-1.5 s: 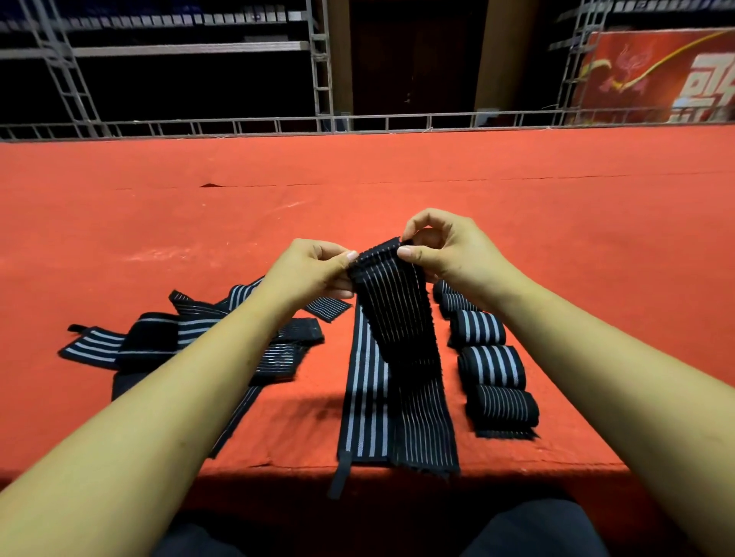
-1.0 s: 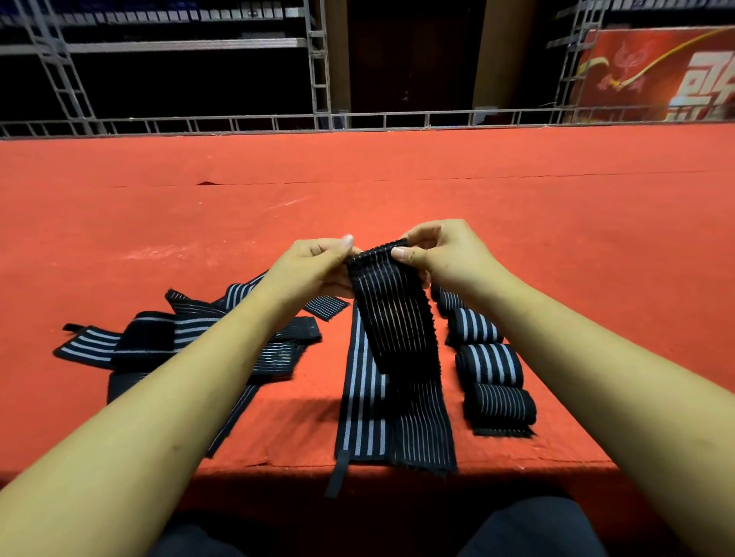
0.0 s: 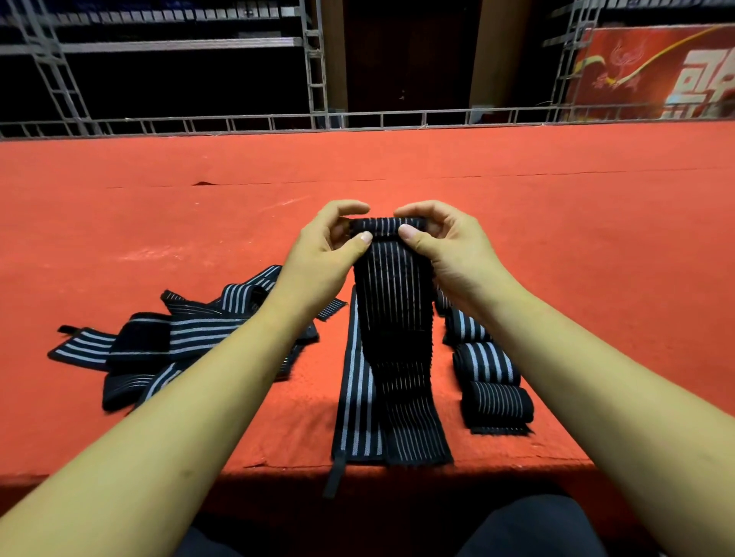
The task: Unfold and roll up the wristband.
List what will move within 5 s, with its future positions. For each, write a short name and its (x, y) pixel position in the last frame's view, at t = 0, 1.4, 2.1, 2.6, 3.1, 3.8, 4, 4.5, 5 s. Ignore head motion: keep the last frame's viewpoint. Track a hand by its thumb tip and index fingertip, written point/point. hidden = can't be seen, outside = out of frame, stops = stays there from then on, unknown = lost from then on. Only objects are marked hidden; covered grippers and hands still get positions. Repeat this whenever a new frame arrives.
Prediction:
black thin-striped wristband: (396, 322) (385, 314) (380, 311) (382, 307) (377, 302) (390, 296) (385, 295) (388, 293) (401, 297)
left hand: (366, 235)/(374, 214) (366, 230)/(375, 225) (365, 234)/(371, 232) (372, 231)/(371, 248) (373, 226)/(379, 246) (378, 249)/(384, 251) (378, 230)/(388, 250) (382, 250)/(388, 237) (388, 276)/(394, 270)
right hand: (400, 234)/(394, 216) (394, 239)/(388, 225) (390, 253)/(385, 238) (384, 271)/(376, 245) (389, 268)/(390, 247) (400, 266)/(398, 239) (399, 283)/(399, 248) (403, 238)/(399, 238) (405, 275)/(408, 260)

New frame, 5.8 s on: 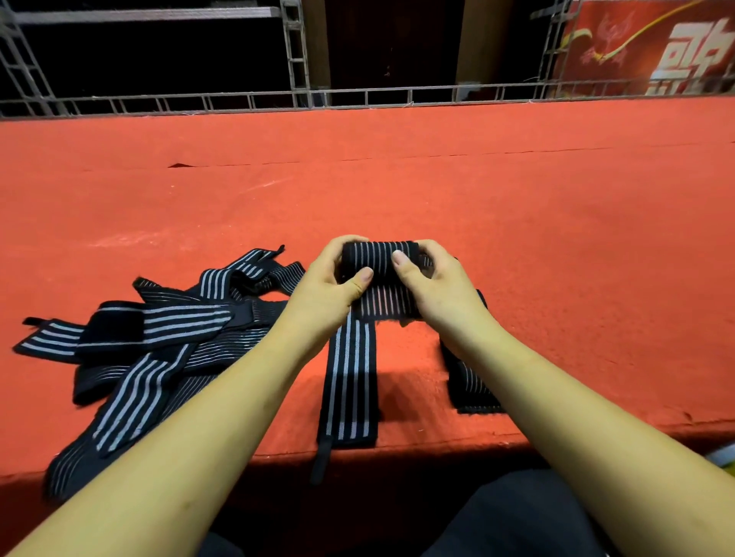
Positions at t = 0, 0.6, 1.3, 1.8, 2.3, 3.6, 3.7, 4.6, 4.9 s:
black thin-striped wristband: (381, 270) (440, 268) (501, 258) (494, 270) stops
black thin-striped wristband: (178, 296) (178, 296) (178, 296) (178, 296) (178, 296) (223, 273) (218, 262) (244, 258) (266, 262)
black wristband with wide grey stripes: (116, 328) (116, 328) (116, 328) (116, 328) (116, 328) (116, 328) (116, 328) (140, 323) (143, 326)
left hand: (370, 272)/(376, 248) (421, 262)/(431, 252) (493, 259)/(488, 248) (477, 242)/(467, 239) (296, 268)/(296, 273) (225, 338)/(188, 293) (220, 323)/(176, 271) (238, 287)/(218, 255) (244, 292)/(249, 261)
right hand: (396, 250)/(394, 255) (454, 248)/(456, 254) (512, 260)/(513, 251) (511, 259)/(514, 255) (356, 270)/(372, 254) (266, 254)/(263, 252) (265, 247)/(261, 245) (288, 245)/(283, 245) (291, 254)/(277, 259)

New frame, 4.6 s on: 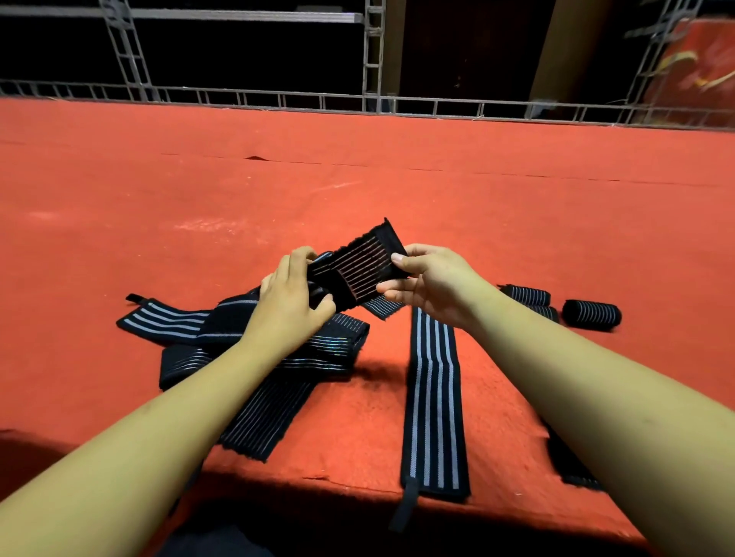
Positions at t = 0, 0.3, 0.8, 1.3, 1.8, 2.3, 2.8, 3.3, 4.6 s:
black thin-striped wristband: (345, 270) (364, 276) (359, 275) (369, 275) (394, 240) (450, 234) (449, 268) (490, 348) (488, 402)
black wristband with wide grey stripes: (233, 319) (235, 324) (232, 320) (236, 316) (247, 308) (270, 308) stops
left hand: (331, 297)/(316, 262) (337, 304)/(345, 272) (342, 293)/(335, 279) (270, 297)/(274, 285) (324, 279)/(299, 261) (390, 273)/(390, 278) (458, 322)/(455, 320) (483, 434)/(456, 425) (484, 445)/(458, 423)
right hand: (392, 262)/(388, 261) (394, 272)/(377, 275) (387, 276)/(360, 281) (450, 265)/(432, 262) (480, 190)/(473, 185) (517, 142)/(509, 140) (513, 150)/(510, 147) (516, 247)/(518, 249) (463, 361)/(463, 337)

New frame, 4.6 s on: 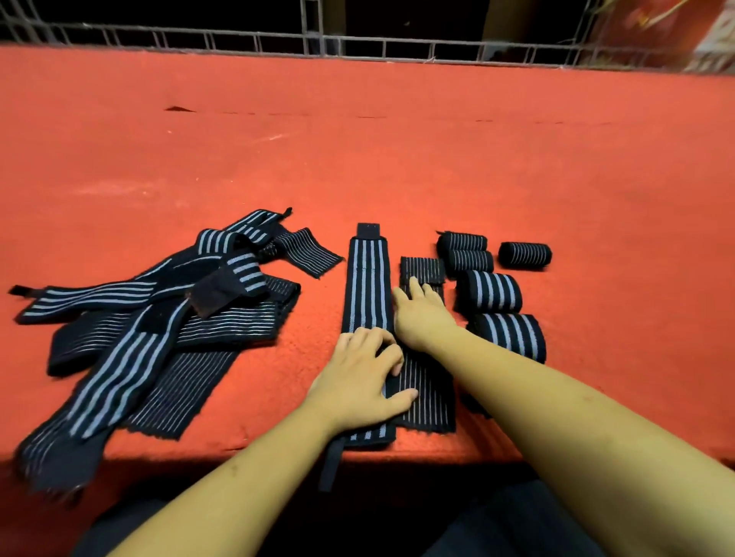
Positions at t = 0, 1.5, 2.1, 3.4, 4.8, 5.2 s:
black thin-striped wristband: (425, 350) (425, 425) stops
black thin-striped wristband: (301, 249) (301, 249) (282, 242) (332, 282) (403, 269) (429, 296)
left hand: (413, 392)/(389, 374) (221, 312)/(193, 273) (233, 327)/(220, 287) (303, 273)/(303, 252) (389, 329)/(399, 325) (414, 366)/(397, 376)
right hand: (400, 312)/(401, 289) (279, 287)/(289, 273) (310, 260)/(317, 255) (352, 239)/(349, 245) (438, 144)/(423, 162) (447, 182)/(436, 188)

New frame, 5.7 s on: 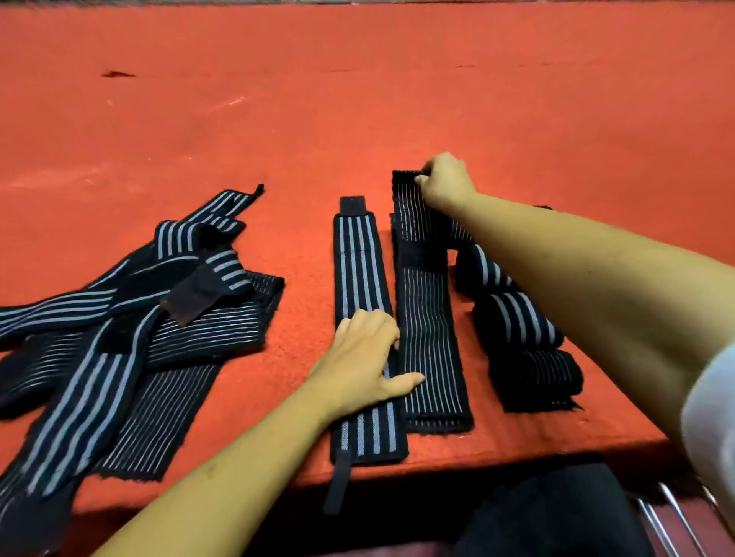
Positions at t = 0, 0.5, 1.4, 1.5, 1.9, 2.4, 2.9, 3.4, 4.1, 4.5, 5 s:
black thin-striped wristband: (439, 426) (439, 426) (427, 319) (428, 319) (428, 314) (425, 316) (428, 316) (435, 313) (439, 308) (440, 305) (440, 295)
black thin-striped wristband: (425, 299) (428, 316) (420, 288) (421, 288) (425, 291) (418, 299) (428, 299) (438, 295) (446, 290) (445, 284) (448, 281)
left hand: (422, 375)/(396, 347) (420, 376)/(410, 316) (354, 205)/(363, 211) (382, 208)/(388, 212) (360, 209)/(373, 218) (338, 202)/(350, 210) (373, 190)/(390, 195) (396, 174)/(412, 170) (405, 156)/(425, 141) (408, 135)/(432, 161) (423, 153)/(433, 134)
right hand: (419, 176)/(427, 184) (418, 210)/(414, 213) (438, 212)/(420, 203) (433, 219)/(415, 211) (433, 224)/(419, 222) (432, 208)/(424, 206) (416, 194)/(418, 165) (431, 150)/(429, 182) (449, 151)/(431, 137) (445, 169)/(439, 148) (450, 165)/(449, 141)

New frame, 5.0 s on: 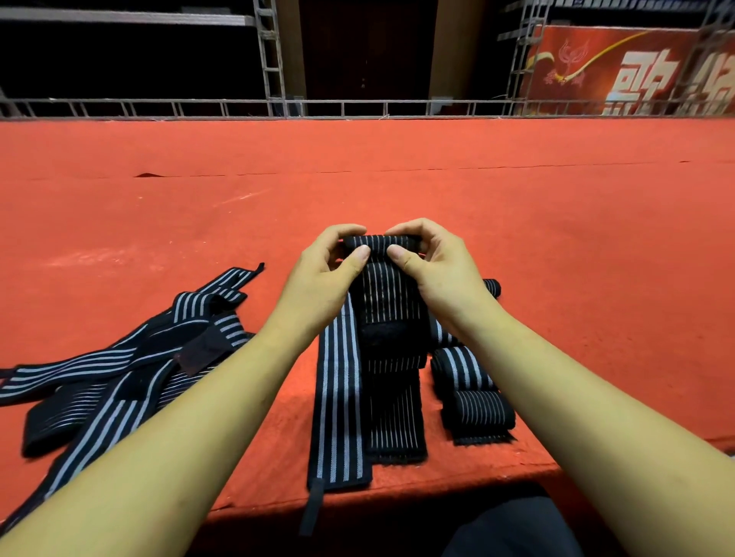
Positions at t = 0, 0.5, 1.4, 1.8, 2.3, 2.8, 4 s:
black thin-striped wristband: (392, 341) (380, 328) (376, 315) (364, 316) (360, 332) (364, 325) (383, 314)
black thin-striped wristband: (390, 327) (379, 316) (376, 306) (364, 308) (361, 324) (365, 320) (383, 312)
left hand: (367, 246)/(375, 235) (357, 247)/(368, 235) (363, 239)/(363, 247) (354, 253)/(360, 242) (360, 258)/(360, 267) (360, 270)/(366, 274) (370, 313)/(372, 296)
right hand: (389, 252)/(386, 239) (384, 249)/(377, 235) (380, 252)/(380, 241) (377, 247)/(369, 245) (373, 298)/(377, 271) (376, 293)/(384, 270) (391, 298)/(389, 290)

